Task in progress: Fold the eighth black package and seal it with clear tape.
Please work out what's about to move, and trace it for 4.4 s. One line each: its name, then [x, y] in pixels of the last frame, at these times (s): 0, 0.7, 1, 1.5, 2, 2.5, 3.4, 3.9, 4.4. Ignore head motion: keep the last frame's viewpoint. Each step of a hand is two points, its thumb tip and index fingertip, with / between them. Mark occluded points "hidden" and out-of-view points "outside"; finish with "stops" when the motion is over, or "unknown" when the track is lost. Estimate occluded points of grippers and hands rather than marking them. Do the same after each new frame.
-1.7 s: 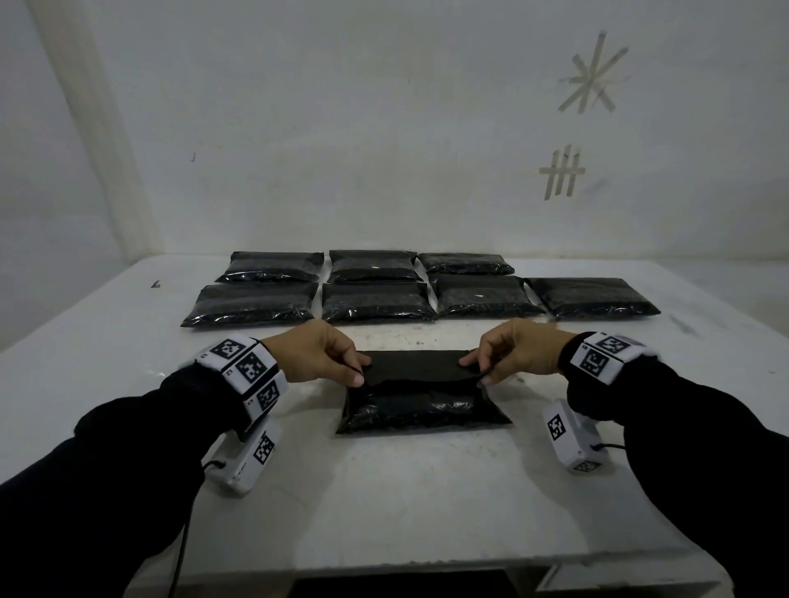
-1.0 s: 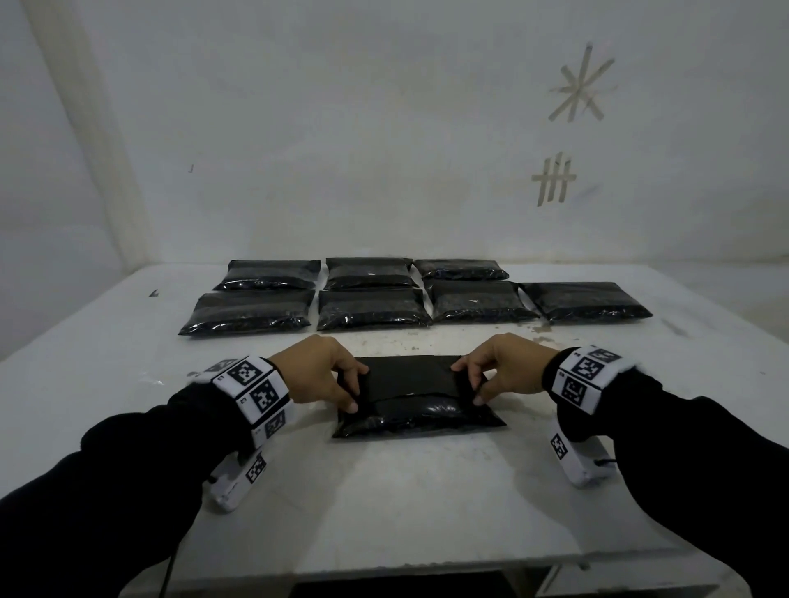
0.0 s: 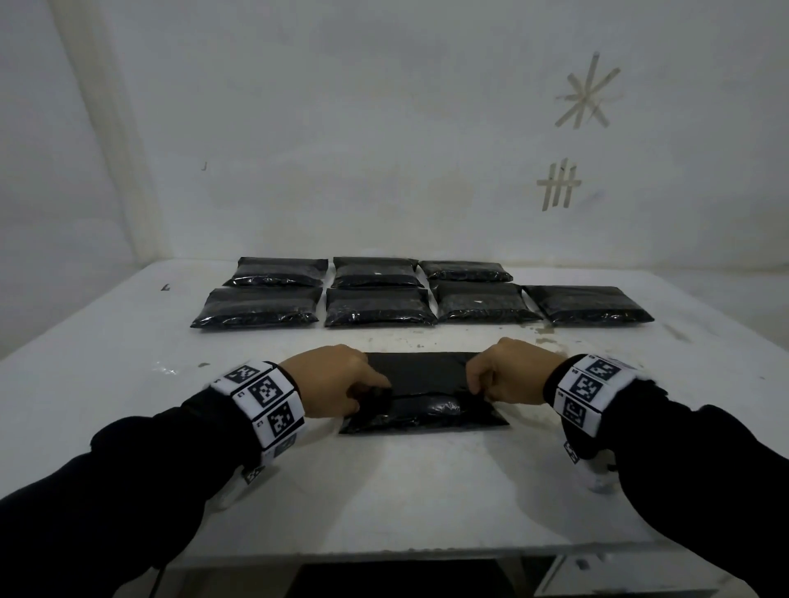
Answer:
black plastic package: [423, 393] [407, 373] [406, 373] [400, 373] [395, 373] [395, 370] [343, 361] stops
clear tape strip: [165, 369] [165, 369] [165, 369] [165, 369] [165, 369] [165, 369] [189, 338] [204, 319] [284, 313]
left hand: [360, 402]/[394, 379] [363, 393]/[387, 367] [363, 395]/[387, 367] [361, 396]/[394, 368] [362, 395]/[393, 370] [357, 386]/[367, 360] [169, 375]/[183, 370] [200, 306]/[213, 315] [331, 245]/[329, 237]
right hand: [490, 390]/[473, 392] [444, 393]/[446, 379] [445, 394]/[441, 377] [441, 390]/[406, 369] [418, 400]/[392, 372] [414, 393]/[378, 369] [350, 383]/[319, 363] [356, 381]/[323, 363] [373, 375]/[335, 361]

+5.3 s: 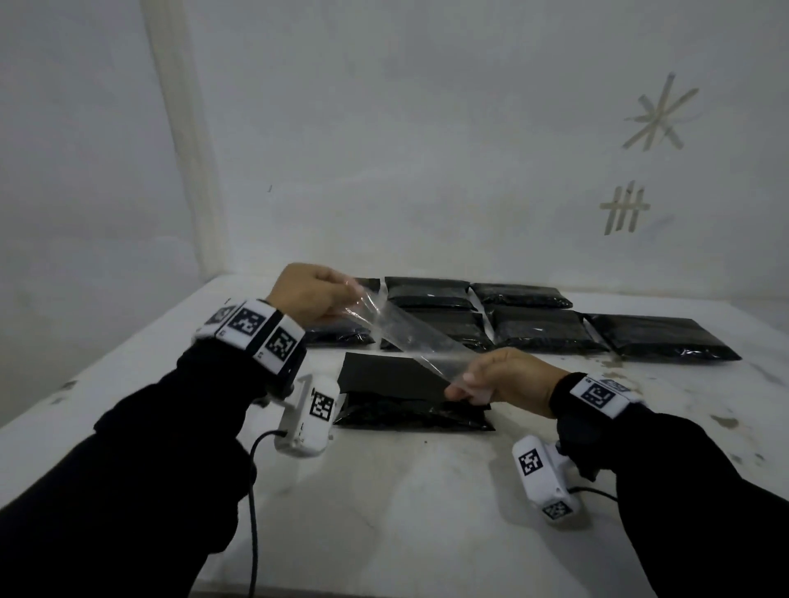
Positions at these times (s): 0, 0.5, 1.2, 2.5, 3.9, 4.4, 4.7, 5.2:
black plastic package: [413, 395] [413, 395] [413, 395] [413, 395] [413, 396] [411, 397] [427, 383] [428, 384]
clear tape strip: [409, 335] [415, 375] [411, 391] [408, 399] [411, 401] [417, 400] [431, 386] [433, 388]
left hand: [363, 294]/[360, 291] [361, 359]/[355, 359] [355, 380]/[333, 367] [344, 400]/[332, 385] [349, 404]/[351, 396] [368, 412]/[361, 411] [399, 409]/[381, 390] [435, 431]/[379, 373]
right hand: [458, 385]/[459, 392] [474, 382]/[477, 396] [468, 400]/[481, 410] [465, 405]/[475, 412] [465, 409]/[476, 403] [478, 422]/[465, 419] [469, 421]/[480, 371] [451, 440]/[478, 378]

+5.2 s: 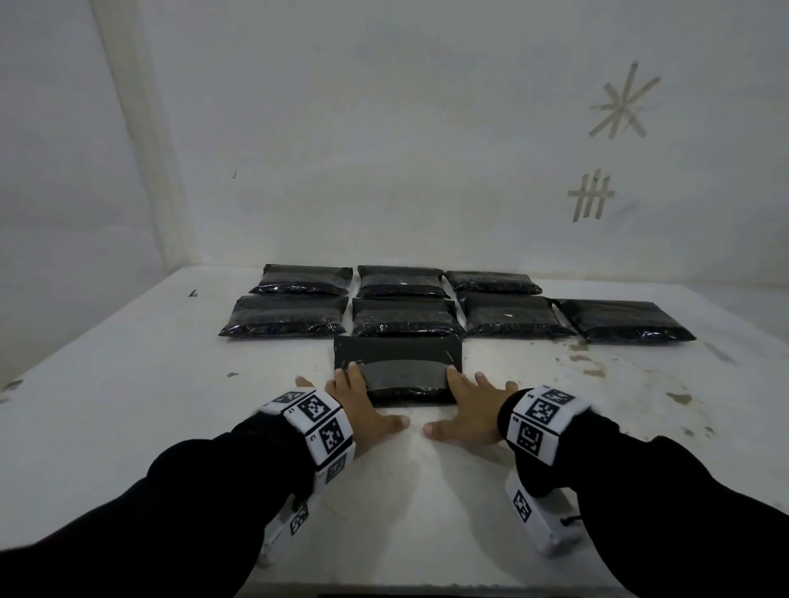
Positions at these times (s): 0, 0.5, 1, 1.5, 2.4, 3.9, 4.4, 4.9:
left hand: [405, 417]/[349, 362] [399, 426]/[352, 360] [411, 429]/[367, 355] [424, 439]/[385, 359] [427, 448]/[398, 361] [409, 440]/[354, 360] [405, 437]/[350, 362] [381, 432]/[344, 358]
right hand: [421, 425]/[449, 364] [421, 426]/[445, 362] [422, 420]/[435, 357] [423, 419]/[414, 362] [401, 434]/[401, 363] [430, 417]/[428, 365] [432, 413]/[441, 358] [446, 415]/[454, 364]

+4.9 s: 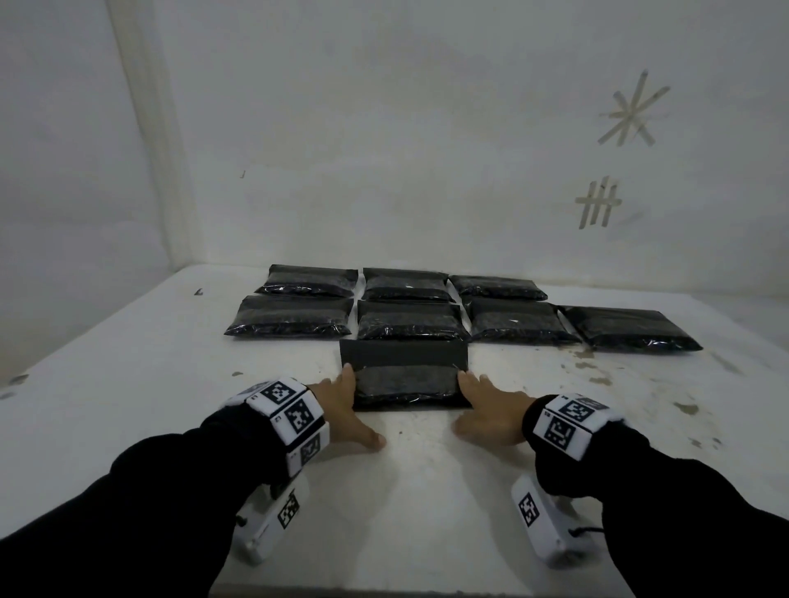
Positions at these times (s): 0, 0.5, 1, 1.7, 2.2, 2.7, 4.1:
black plastic package: [406, 375] [406, 376] [406, 377] [406, 375] [407, 377] [467, 323] [586, 289]
clear tape strip: [407, 380] [407, 382] [409, 383] [409, 383] [406, 381] [470, 326] hidden
left hand: [387, 436]/[350, 360] [390, 435]/[350, 370] [395, 433]/[352, 376] [378, 402]/[359, 375] [365, 395]/[354, 389] [436, 335]/[423, 341] [572, 300]/[560, 308]
right hand: [451, 420]/[459, 369] [441, 422]/[461, 372] [442, 432]/[460, 379] [451, 410]/[460, 380] [453, 386]/[459, 350] [511, 341]/[516, 313] [608, 301]/[620, 303]

